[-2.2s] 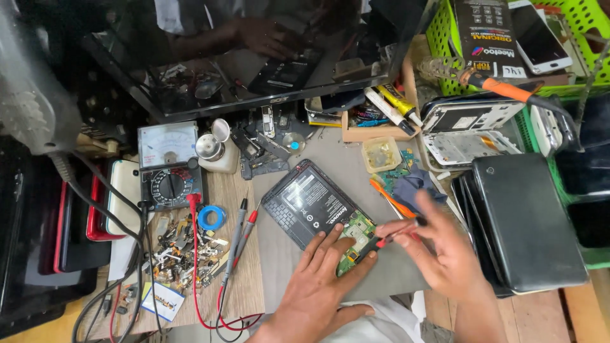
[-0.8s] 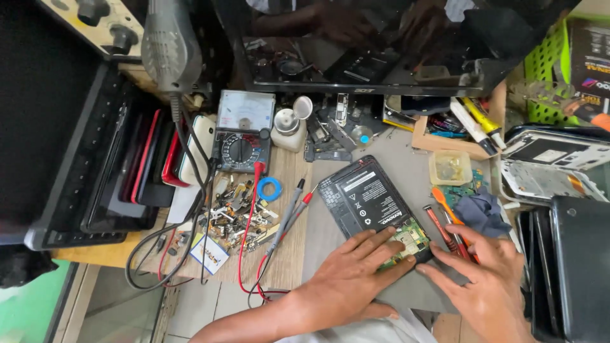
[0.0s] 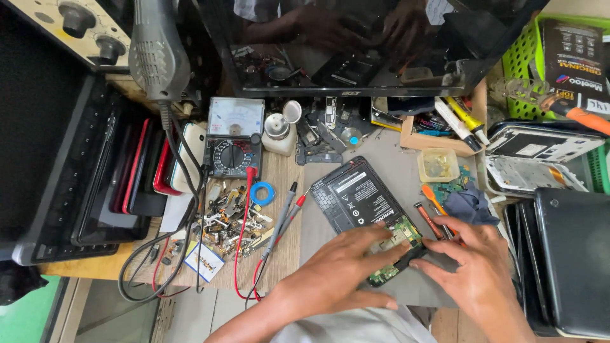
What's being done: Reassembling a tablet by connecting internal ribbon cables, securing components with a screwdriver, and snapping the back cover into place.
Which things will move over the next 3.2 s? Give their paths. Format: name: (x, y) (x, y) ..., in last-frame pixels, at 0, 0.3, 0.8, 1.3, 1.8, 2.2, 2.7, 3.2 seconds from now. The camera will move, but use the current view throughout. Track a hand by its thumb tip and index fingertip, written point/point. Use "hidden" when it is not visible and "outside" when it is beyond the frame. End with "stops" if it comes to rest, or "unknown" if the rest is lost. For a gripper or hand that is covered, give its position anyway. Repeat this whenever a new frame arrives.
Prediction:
black Lenovo tablet: (367, 217) (370, 220) (376, 221) (378, 224) (411, 224) (406, 227) (415, 236) (407, 234)
left hand: (391, 302)/(402, 243) (359, 211)/(332, 176) (367, 197)/(333, 166) (340, 195)/(351, 195) (333, 227)/(338, 198) (332, 231)/(335, 220) (335, 237)/(335, 240) (326, 237)/(328, 237)
right hand: (416, 261)/(423, 246) (414, 265)/(424, 239) (415, 267)/(418, 245) (420, 267)/(436, 228) (497, 254)/(465, 208) (485, 248)/(460, 207) (496, 253)/(475, 204) (493, 242)/(469, 203)

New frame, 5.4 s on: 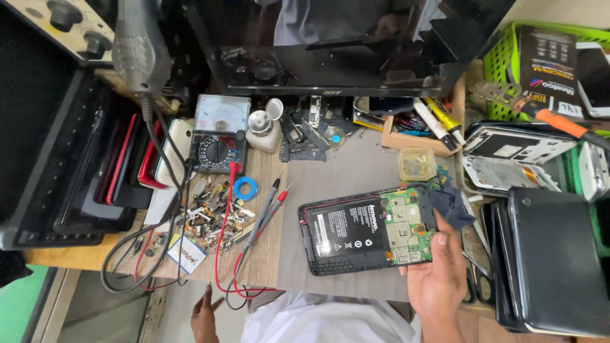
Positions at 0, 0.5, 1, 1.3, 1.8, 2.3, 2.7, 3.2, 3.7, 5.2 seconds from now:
black Lenovo tablet: (369, 231) (363, 237) (364, 256) (356, 261) (361, 242) (361, 247) (357, 244) stops
left hand: (209, 287)/(214, 298) (220, 266)/(230, 262) (321, 188)/(366, 204) (317, 223)/(335, 234) (348, 238)/(357, 231) (344, 232)/(359, 232) (338, 232)/(354, 235) (337, 229)/(353, 234) (343, 228)/(360, 224) (348, 231)/(351, 242)
right hand: (442, 237)/(429, 210) (440, 237)/(426, 214) (446, 228)/(419, 207) (453, 222)/(436, 194) (425, 236)/(435, 200) (403, 233)/(412, 198) (366, 235)/(363, 219) (356, 236)/(352, 222) (357, 238)/(354, 223) (359, 234)/(355, 227)

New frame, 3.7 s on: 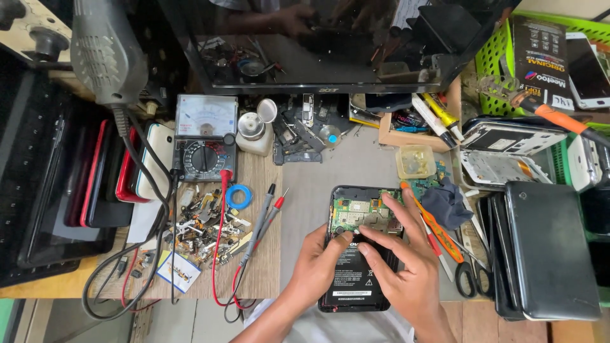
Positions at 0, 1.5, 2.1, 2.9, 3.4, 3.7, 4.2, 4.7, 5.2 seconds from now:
left hand: (348, 232)/(364, 225) (352, 234)/(356, 245) (347, 240)/(359, 245) (350, 241)/(349, 255) (352, 235)/(354, 249) (351, 237)/(345, 253) (352, 235)/(347, 252) (351, 235)/(337, 253) (348, 233)/(347, 247)
right hand: (365, 243)/(361, 228) (367, 239)/(362, 232) (359, 248)/(361, 241) (370, 242)/(366, 241) (377, 242)/(366, 238) (375, 241)/(363, 239) stops

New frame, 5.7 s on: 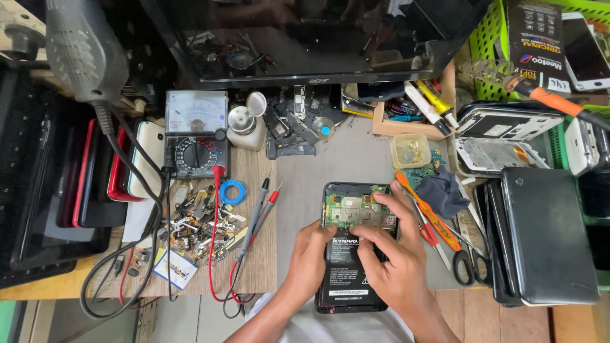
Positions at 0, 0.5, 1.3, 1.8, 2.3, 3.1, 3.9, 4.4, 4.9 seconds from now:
black Lenovo tablet: (356, 248) (358, 247) (349, 243) (352, 244) (350, 235) (349, 233) (335, 226) (335, 229) (338, 232)
black tablet back cover: (548, 235) (548, 235) (548, 235) (548, 235) (540, 223) (576, 228) (472, 213) (385, 221) (386, 225)
left hand: (331, 227)/(335, 243) (330, 221)/(341, 240) (345, 225)/(337, 237) (348, 227)/(334, 242) (328, 223)/(326, 227) (321, 216)/(329, 225) (274, 195)/(342, 190) (275, 201)/(347, 192) (274, 210)/(351, 197)
right hand: (371, 230)/(353, 231) (414, 229)/(411, 220) (557, 218)/(572, 212) (567, 223)/(588, 215) (494, 309)/(532, 224) (530, 255)/(574, 206) (458, 272)/(458, 179) (367, 276)/(413, 201) (373, 255)/(419, 189)

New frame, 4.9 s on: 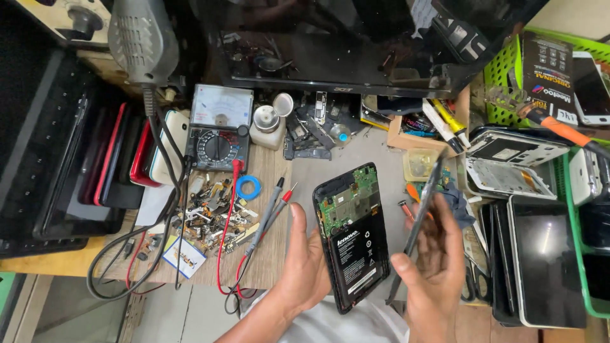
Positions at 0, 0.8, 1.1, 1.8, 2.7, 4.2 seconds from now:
black Lenovo tablet: (353, 235) (353, 245) (357, 242) (369, 242) (385, 258) (392, 262)
black tablet back cover: (419, 224) (351, 244) (349, 247) (360, 253) (408, 280) (442, 290)
left hand: (294, 208)/(367, 203) (297, 210)/(373, 200) (316, 219)/(370, 205) (351, 242)/(345, 260) (356, 292)/(384, 242) (367, 275)/(378, 253)
right hand: (387, 259)/(434, 201) (336, 277)/(381, 210) (336, 277)/(379, 212) (336, 275)/(394, 229) (408, 263)/(416, 228) (396, 266)/(408, 247)

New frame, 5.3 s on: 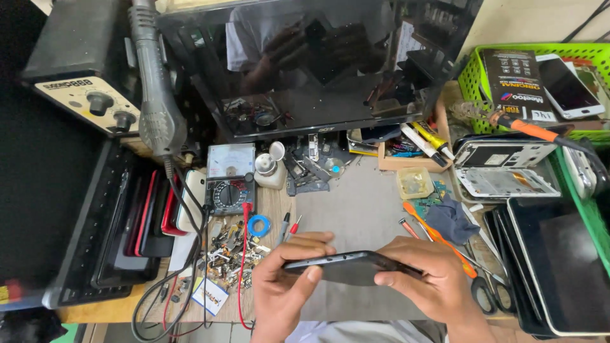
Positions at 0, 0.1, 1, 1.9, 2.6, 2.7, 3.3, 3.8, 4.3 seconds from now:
black Lenovo tablet: (351, 266) (350, 268) (343, 272) (343, 270) (386, 281) (389, 286) (359, 288) (346, 279) (311, 272)
black tablet back cover: (351, 271) (350, 271) (343, 274) (343, 272) (389, 284) (392, 289) (360, 291) (346, 284) (311, 277)
left hand: (320, 274)/(321, 255) (322, 283)/(314, 246) (310, 275)/(311, 266) (316, 276)/(306, 268) (401, 295)/(396, 270) (398, 296)/(396, 275) (343, 298)/(343, 279) (296, 281)/(311, 274) (249, 263)/(267, 263)
right hand: (377, 277)/(376, 265) (370, 279)/(368, 263) (366, 286)/(361, 267) (386, 277)/(380, 263) (411, 297)/(406, 274) (405, 299)/(401, 278) (368, 305)/(361, 275) (377, 304)/(369, 268) (322, 309)/(320, 259)

